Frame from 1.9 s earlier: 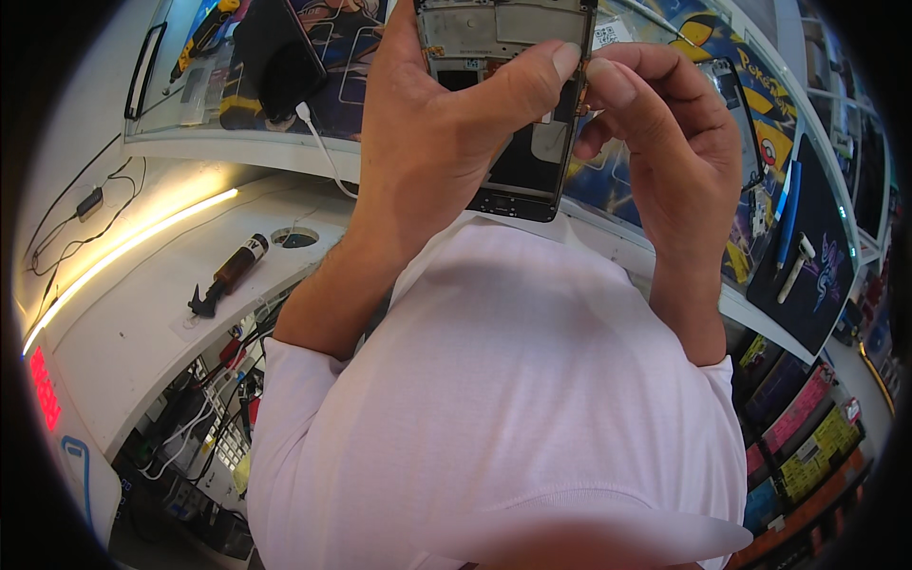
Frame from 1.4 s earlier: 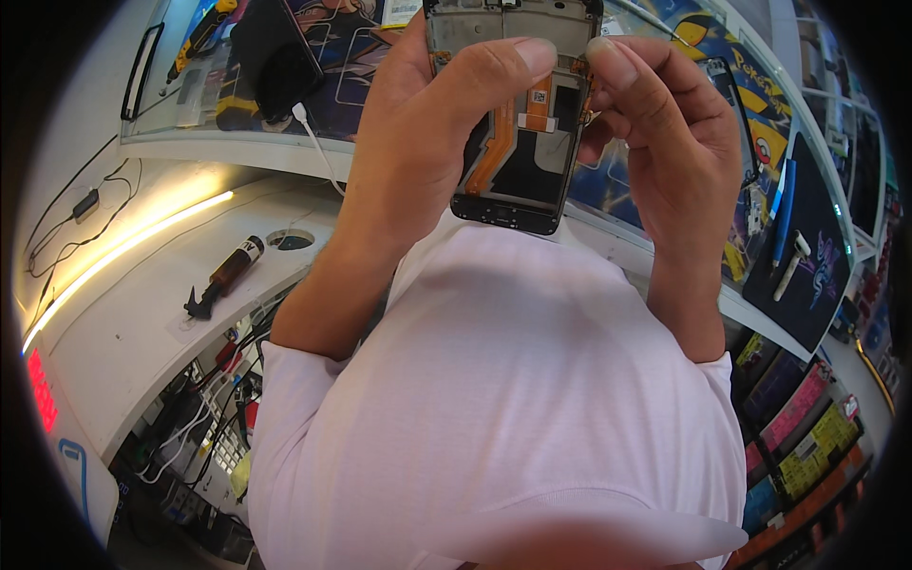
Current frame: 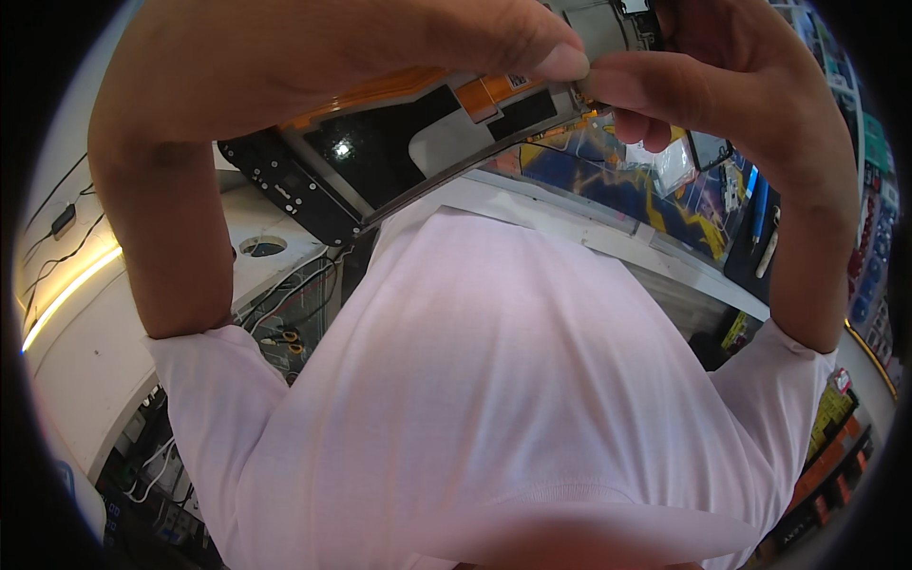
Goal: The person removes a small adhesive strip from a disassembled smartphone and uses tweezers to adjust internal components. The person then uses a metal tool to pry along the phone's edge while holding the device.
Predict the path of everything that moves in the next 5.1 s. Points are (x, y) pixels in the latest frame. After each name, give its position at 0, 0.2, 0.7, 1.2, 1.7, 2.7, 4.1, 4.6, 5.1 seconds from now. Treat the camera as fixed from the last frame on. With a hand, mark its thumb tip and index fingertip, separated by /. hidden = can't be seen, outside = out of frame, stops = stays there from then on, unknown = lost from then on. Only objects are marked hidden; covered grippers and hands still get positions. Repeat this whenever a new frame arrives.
disassembled smartphone frame with orange flex cables: (449, 88) (456, 80) (454, 79) outside outside outside outside outside outside
left hand: (557, 203)/(631, 88) (555, 198)/(628, 75) (587, 173)/(649, 15) unknown
right hand: (590, 92)/outside (595, 90)/outside (585, 65)/outside (728, 33)/outside (664, 61)/outside (686, 135)/outside (716, 134)/outside (729, 133)/outside (796, 48)/outside

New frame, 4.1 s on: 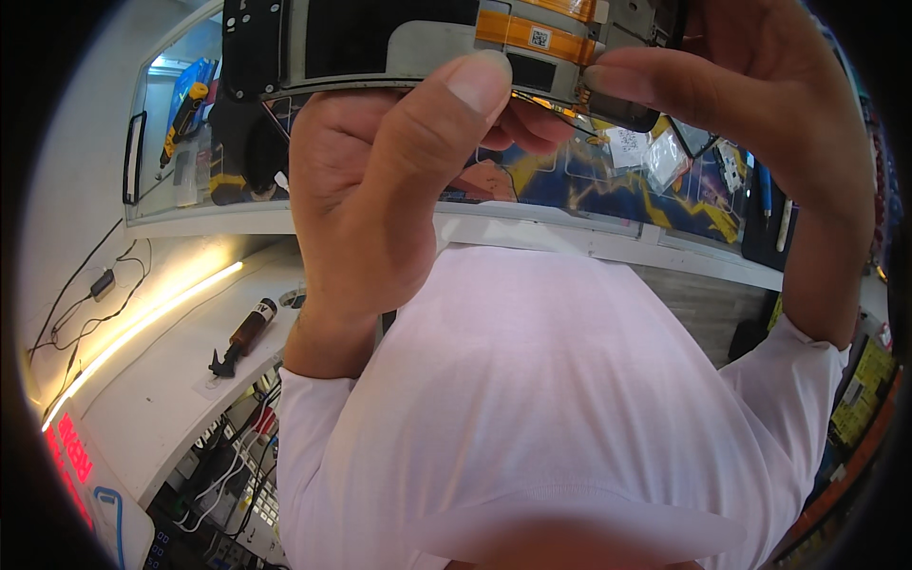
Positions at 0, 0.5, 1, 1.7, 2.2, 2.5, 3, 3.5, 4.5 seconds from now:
disassembled smartphone frame with orange flex cables: (463, 23) (462, 24) (424, 4) (427, 9) outside (340, 57) (321, 72) (372, 37) (402, 19)
thin metal pry tool: hidden hidden hidden hidden hidden (522, 93) (578, 37) (608, 4) (652, 17)
left hand: (458, 69)/(524, 109) (464, 79)/(527, 107) (441, 68)/(503, 72) (445, 79)/(517, 78) (347, 34)/(449, 17) (286, 96)/(340, 50) (285, 102)/(351, 74) (353, 54)/(434, 50) (387, 32)/(466, 36)
right hand: (627, 131)/(561, 5) (632, 127)/(557, 8) (658, 9)/outside (660, 98)/outside (609, 23)/outside (557, 89)/(551, 70) (550, 56)/(542, 38) (667, 23)/outside (748, 20)/outside

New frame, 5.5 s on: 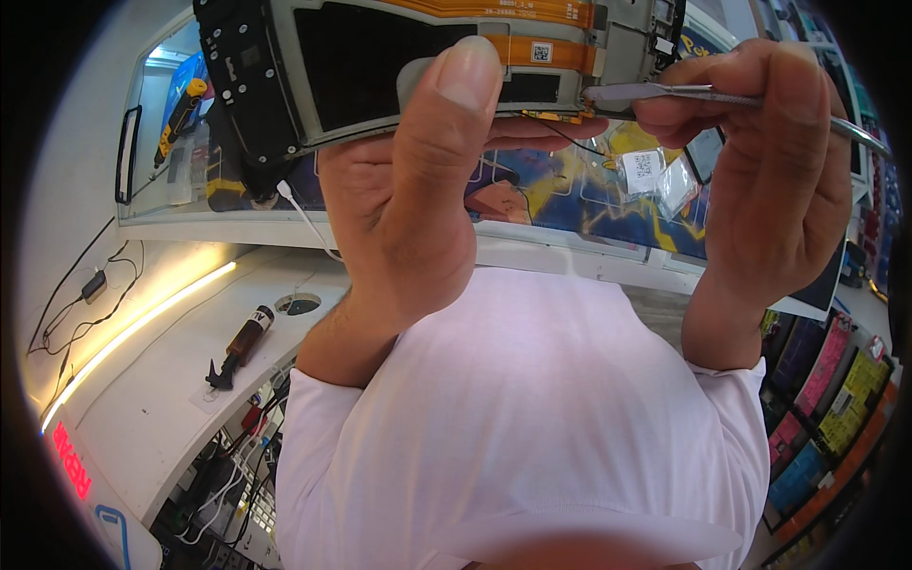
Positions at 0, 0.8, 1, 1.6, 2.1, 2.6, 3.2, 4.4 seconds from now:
disassembled smartphone frame with orange flex cables: (449, 34) (463, 27) (464, 25) (470, 29) (468, 28) (460, 30) (456, 27) (451, 35)
thin metal pry tool: (748, 101) (760, 112) (760, 106) (773, 134) (778, 160) (780, 161) (780, 149) (786, 156)
left hand: (446, 61)/(517, 56) (437, 40)/(516, 45) (432, 36)/(513, 42) (386, 53)/(530, 31) (462, 58)/(525, 60) (454, 58)/(528, 61) (442, 60)/(521, 58) (458, 62)/(530, 61)
right hand: (830, 122)/(717, 60) (849, 145)/(740, 79) (850, 141)/(742, 75) (862, 191)/(763, 102) (858, 219)/(770, 122) (839, 211)/(755, 121) (852, 206)/(758, 104) (853, 183)/(761, 102)

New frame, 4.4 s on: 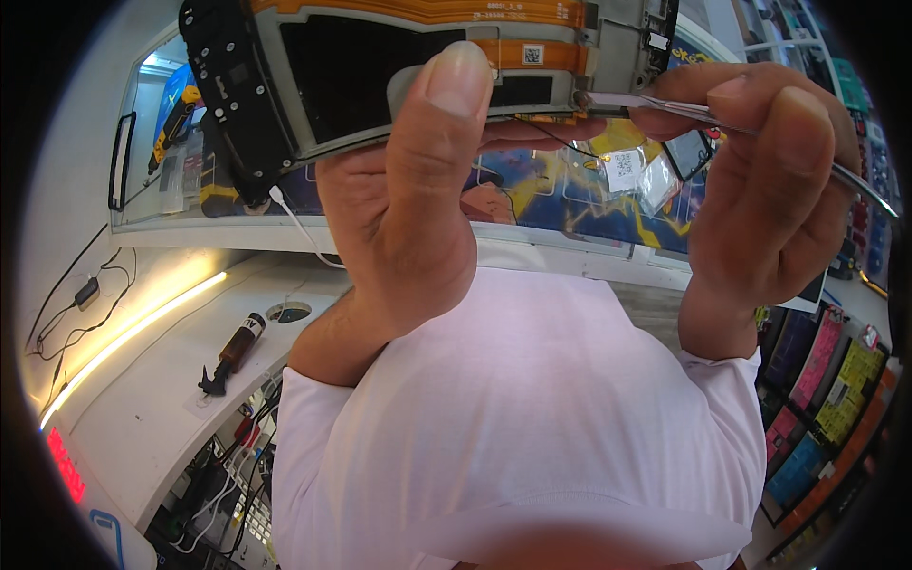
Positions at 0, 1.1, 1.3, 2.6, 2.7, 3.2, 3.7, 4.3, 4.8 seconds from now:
thin metal pry tool: (748, 128) (748, 102) (749, 105) (738, 99) (738, 98) (737, 99) (739, 110) (751, 111) (748, 95)
left hand: (446, 60)/(512, 61) (434, 47)/(517, 45) (385, 38)/(507, 23) (437, 41)/(513, 40) (438, 41)/(509, 39) (384, 41)/(500, 24) (391, 46)/(510, 34) (379, 49)/(514, 26) (382, 43)/(512, 36)
right hand: (821, 152)/(725, 85) (841, 155)/(730, 79) (838, 170)/(733, 85) (829, 153)/(718, 68) (828, 154)/(715, 69) (819, 162)/(715, 78) (811, 172)/(718, 84) (837, 178)/(734, 92) (843, 167)/(732, 67)

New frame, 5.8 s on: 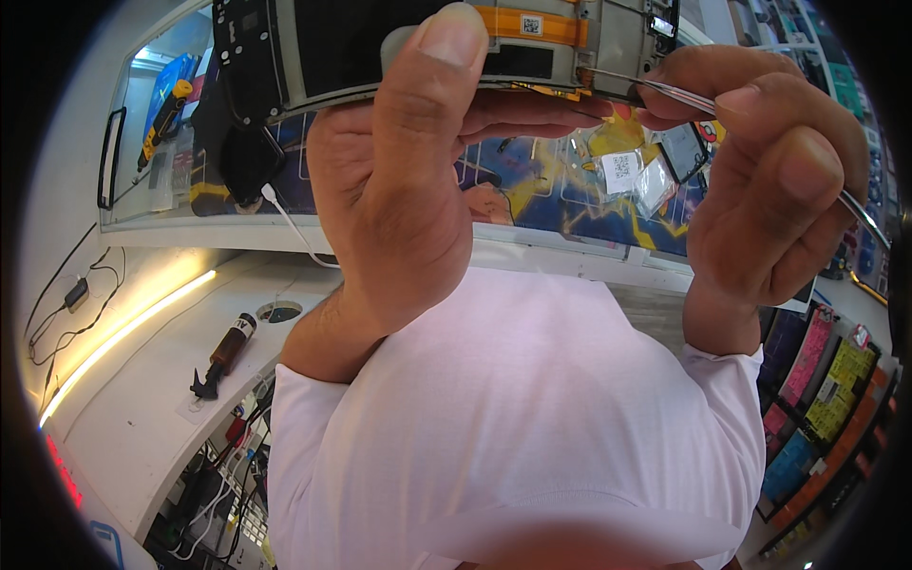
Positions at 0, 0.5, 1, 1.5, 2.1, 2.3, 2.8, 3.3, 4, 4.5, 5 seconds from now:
disassembled smartphone frame with orange flex cables: (445, 20) (444, 28) (444, 30) (446, 23) outside (440, 4) (600, 143) (562, 151) (492, 120) (520, 103) (522, 95)
thin metal pry tool: (741, 121) (742, 127) (742, 134) (746, 113) (711, 32) (682, 12) (722, 36) (646, 16) (709, 105) (686, 182) (686, 182)
left hand: (399, 27)/(517, 27) (368, 38)/(522, 14) (384, 41)/(516, 22) (412, 29)/(506, 30) (414, 34)/(494, 6) (414, 48)/(512, 37) (374, 95)/(403, 34) (587, 116)/(541, 64) (535, 73)/(500, 36) (506, 71)/(492, 24) (527, 70)/(502, 20)

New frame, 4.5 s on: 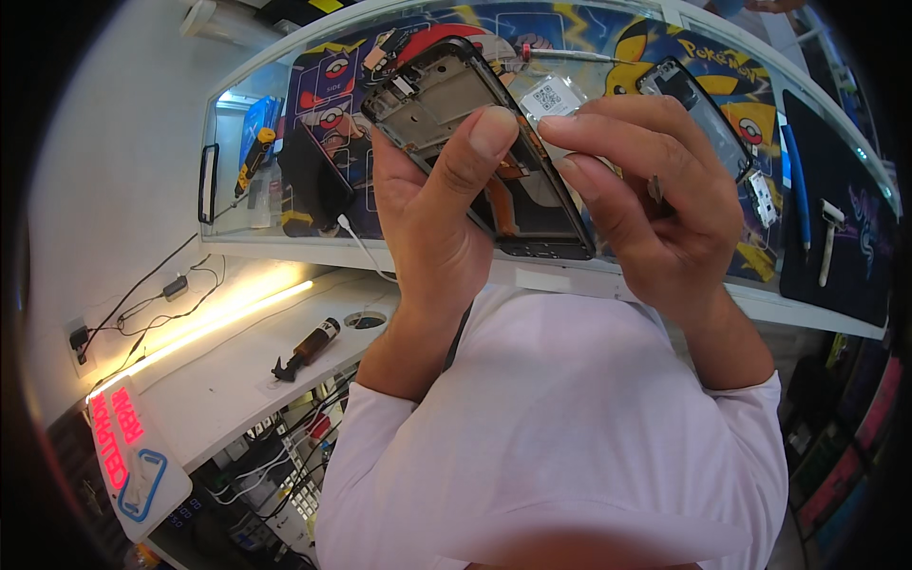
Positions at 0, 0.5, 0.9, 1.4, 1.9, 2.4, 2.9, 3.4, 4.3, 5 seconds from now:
disassembled smartphone frame with orange flex cables: (477, 148) (471, 143) (478, 142) (477, 151) (485, 147) (492, 170) (500, 180) (492, 186) (495, 173) (499, 167)
thin metal pry tool: (656, 190) (648, 189) (659, 150) (659, 150) (663, 153) (667, 158) (661, 121) (642, 122) (652, 121) (682, 193)
left hand: (463, 124)/(455, 82) (471, 121)/(457, 79) (500, 113)/(458, 73) (496, 117)/(456, 75) (486, 111)/(446, 85) (469, 109)/(474, 80) (475, 120)/(493, 81) (467, 123)/(485, 92) (475, 100)/(495, 69) (449, 95)/(493, 82)
right hand: (579, 174)/(562, 130) (574, 160)/(546, 120) (584, 151)/(547, 119) (572, 166)/(548, 130) (544, 161)/(534, 115) (601, 148)/(545, 112) (588, 115)/(555, 119) (583, 135)/(562, 144) (584, 137)/(566, 133) (586, 171)/(574, 140)

